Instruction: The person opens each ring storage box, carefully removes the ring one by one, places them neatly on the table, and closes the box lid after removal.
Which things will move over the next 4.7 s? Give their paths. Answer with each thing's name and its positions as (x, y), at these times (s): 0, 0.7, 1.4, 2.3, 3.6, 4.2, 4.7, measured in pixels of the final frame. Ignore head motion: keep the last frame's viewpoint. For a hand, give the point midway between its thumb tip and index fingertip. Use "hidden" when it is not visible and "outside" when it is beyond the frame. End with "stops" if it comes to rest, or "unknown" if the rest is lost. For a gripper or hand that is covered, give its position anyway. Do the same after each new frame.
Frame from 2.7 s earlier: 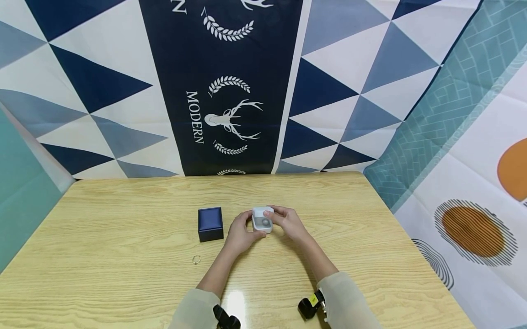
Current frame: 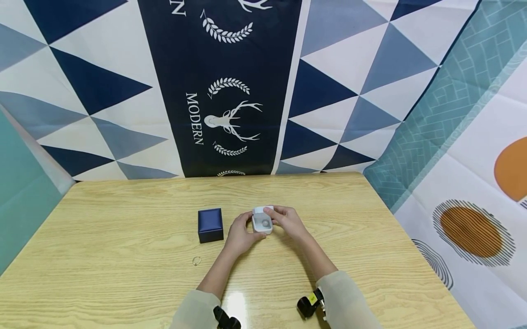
right hand: (274, 208) (274, 207) (274, 206) (274, 205) (281, 212) (278, 217) (275, 219)

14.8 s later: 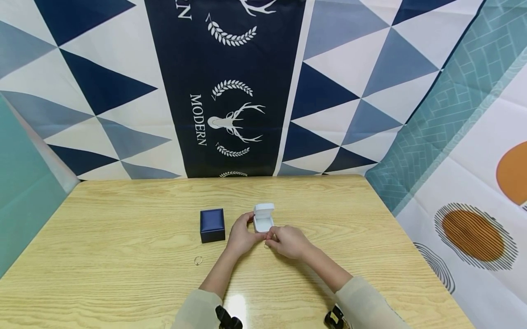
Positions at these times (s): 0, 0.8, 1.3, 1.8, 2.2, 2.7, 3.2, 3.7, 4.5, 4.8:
right hand: (276, 243) (276, 242) (280, 238) (283, 230) (285, 222) (286, 213) (286, 208) (284, 205) (279, 202) (278, 203)

